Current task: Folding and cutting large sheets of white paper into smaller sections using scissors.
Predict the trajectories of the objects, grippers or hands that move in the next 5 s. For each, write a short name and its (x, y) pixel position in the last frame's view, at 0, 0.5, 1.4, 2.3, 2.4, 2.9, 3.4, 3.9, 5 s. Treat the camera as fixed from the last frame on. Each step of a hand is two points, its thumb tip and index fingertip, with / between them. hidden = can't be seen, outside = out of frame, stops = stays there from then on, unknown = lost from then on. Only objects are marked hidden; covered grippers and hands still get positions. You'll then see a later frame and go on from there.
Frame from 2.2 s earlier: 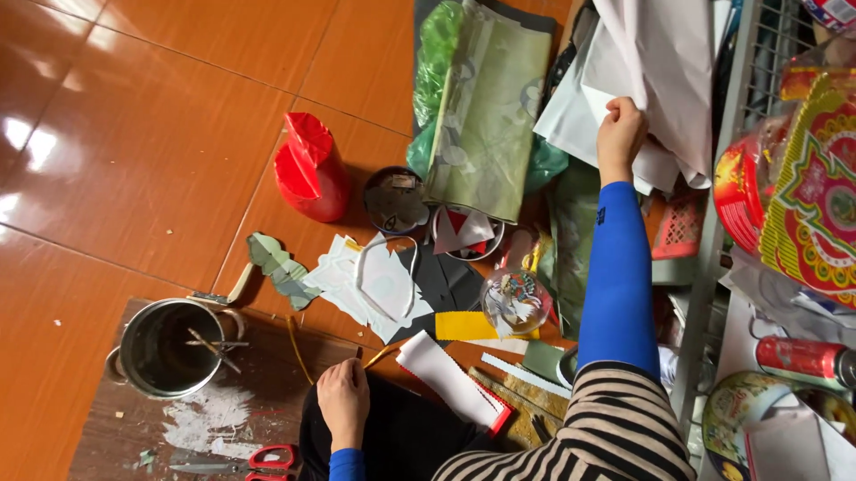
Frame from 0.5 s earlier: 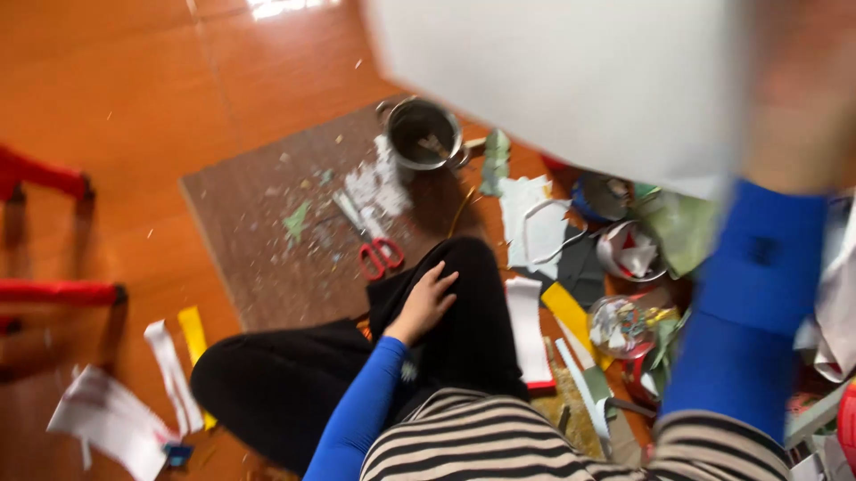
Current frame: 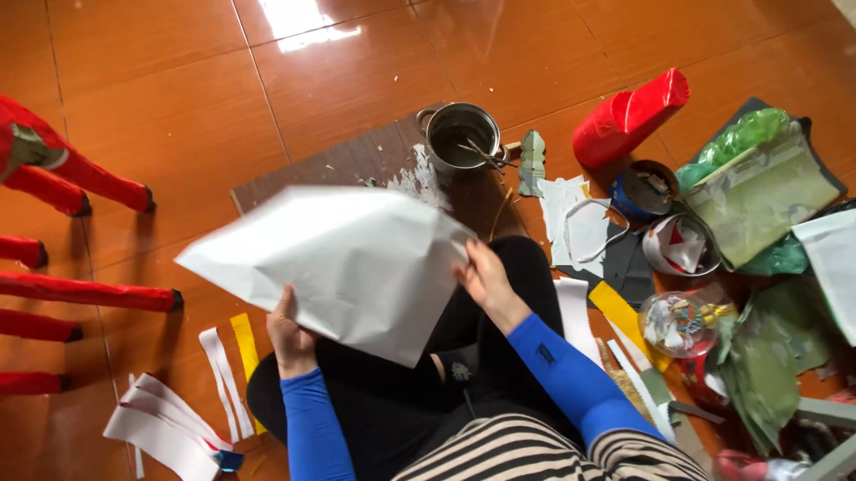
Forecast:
folded stack of white paper: (341, 267) (337, 272) (284, 255) (340, 251) (339, 249) (341, 252) (342, 255) (337, 248) (338, 248)
left hand: (288, 286)/(287, 281) (274, 280)/(269, 283) (297, 275)/(279, 257) (323, 308)/(322, 302) (324, 306)/(324, 300) (335, 306)/(333, 299) (341, 308)/(339, 299) (343, 312)/(341, 304) (325, 284)/(318, 278)
right hand: (467, 241)/(466, 238) (423, 279)/(430, 251) (351, 244)/(332, 230) (404, 234)/(393, 220) (407, 252)/(405, 241) (419, 274)/(427, 269) (405, 264)/(420, 245) (408, 258)/(419, 245) (345, 321)/(341, 315)

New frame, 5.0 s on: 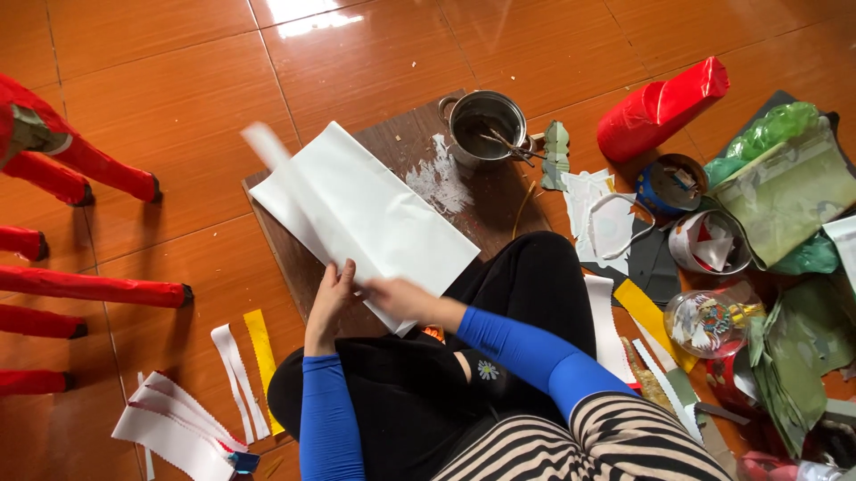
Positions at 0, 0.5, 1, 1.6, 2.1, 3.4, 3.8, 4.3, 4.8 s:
folded stack of white paper: (364, 224) (360, 221) (364, 223) (364, 225) (363, 226) (362, 225) (360, 226) (355, 222) (347, 235)
left hand: (352, 261)/(342, 256) (342, 271)/(336, 269) (329, 256)/(334, 257) (353, 280)/(353, 266) (358, 278)/(355, 263) (358, 273)/(358, 259) (357, 267)/(354, 258) (358, 262)/(360, 263) (318, 294)/(307, 274)
right hand: (372, 298)/(367, 292) (391, 320)/(395, 323) (381, 321)/(397, 320) (386, 307)/(381, 286) (389, 313)/(394, 312) (389, 313)/(390, 314) (391, 305)/(396, 303) (401, 278)/(408, 285) (417, 265)/(429, 261)

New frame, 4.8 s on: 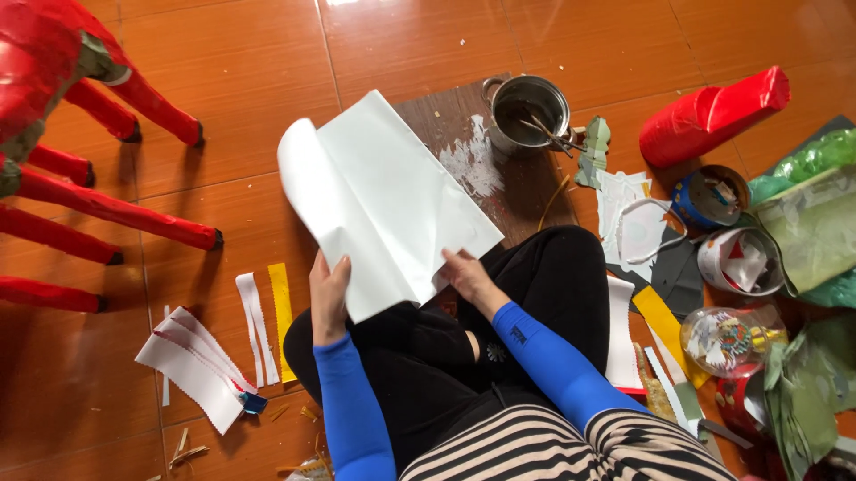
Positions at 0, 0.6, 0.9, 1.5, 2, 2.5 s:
folded stack of white paper: (381, 207) (357, 211) (331, 231) (334, 226) (345, 237) (344, 209)
large white paper sheet: hidden hidden (397, 157) (337, 72) (446, 139) (453, 98)
left hand: (347, 258)/(339, 238) (315, 271)/(294, 253) (306, 267)/(282, 246) (309, 264)/(271, 241) (322, 260)/(298, 230) (383, 207)/(412, 197)
right hand: (445, 246)/(457, 245) (403, 259)/(418, 252) (406, 199)/(409, 193) (347, 153)/(379, 181) (638, 104)/(661, 72) (517, 192)/(529, 175)

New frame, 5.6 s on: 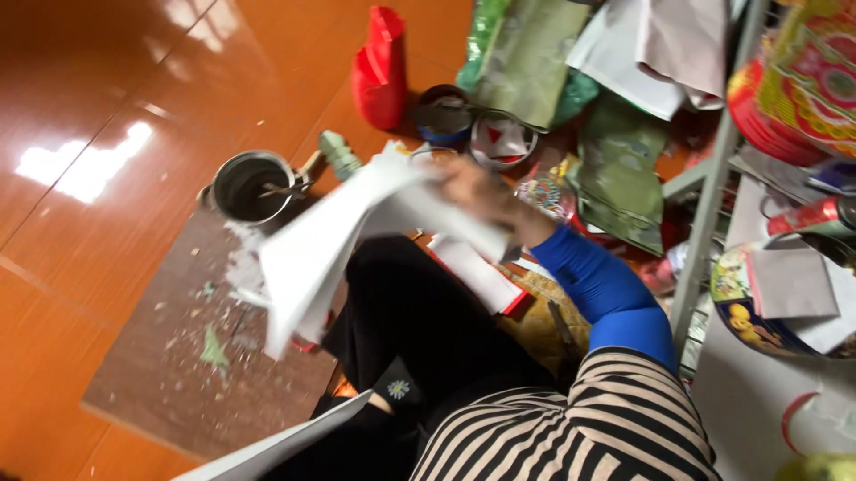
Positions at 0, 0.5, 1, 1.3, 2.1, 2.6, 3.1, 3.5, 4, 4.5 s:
folded stack of white paper: (354, 234) (688, 22) (651, 72) (592, 119) stops
large white paper sheet: hidden hidden (162, 441) (118, 427) outside (195, 474) outside (201, 479) outside outside
right hand: (451, 192)/(435, 180) (759, 42)/(746, 30) (632, 146)/(643, 131) (629, 95)/(640, 98) (308, 385)/(277, 369) (289, 332)/(277, 295) (306, 348)/(294, 346) (327, 366)/(319, 369) (424, 399)/(390, 392) (350, 418)/(329, 398)

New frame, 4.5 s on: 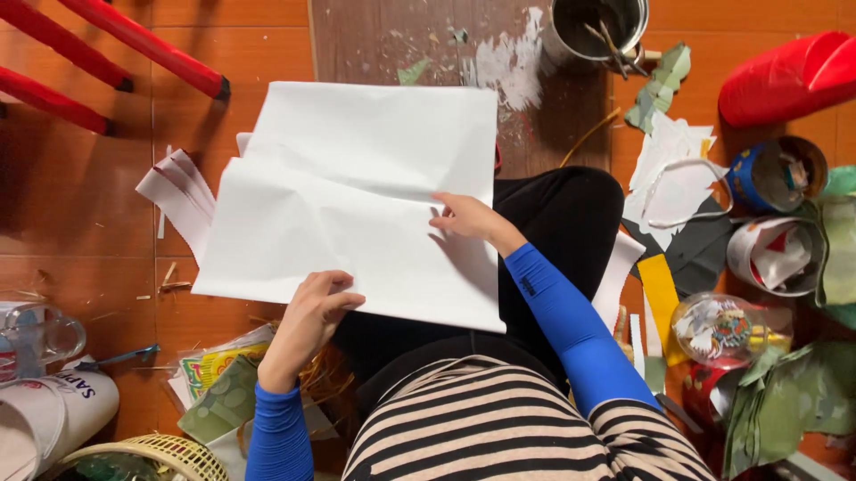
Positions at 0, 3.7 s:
right hand: (429, 225)/(429, 195) (541, 152)/(539, 145)

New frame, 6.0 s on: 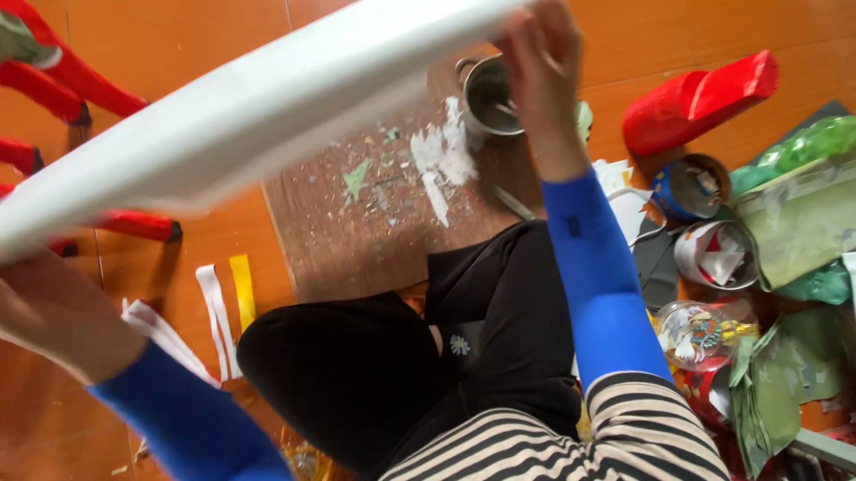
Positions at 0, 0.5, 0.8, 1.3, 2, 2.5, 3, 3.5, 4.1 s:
large white paper sheet: (254, 114) (344, 174) (340, 180) (342, 190) (341, 207) (330, 202) stops
right hand: (514, 27)/(512, 21) (466, 195)/(473, 198) (460, 198)/(464, 199) (455, 206)/(455, 185) (448, 224)/(447, 211) (440, 223)/(441, 208) stops

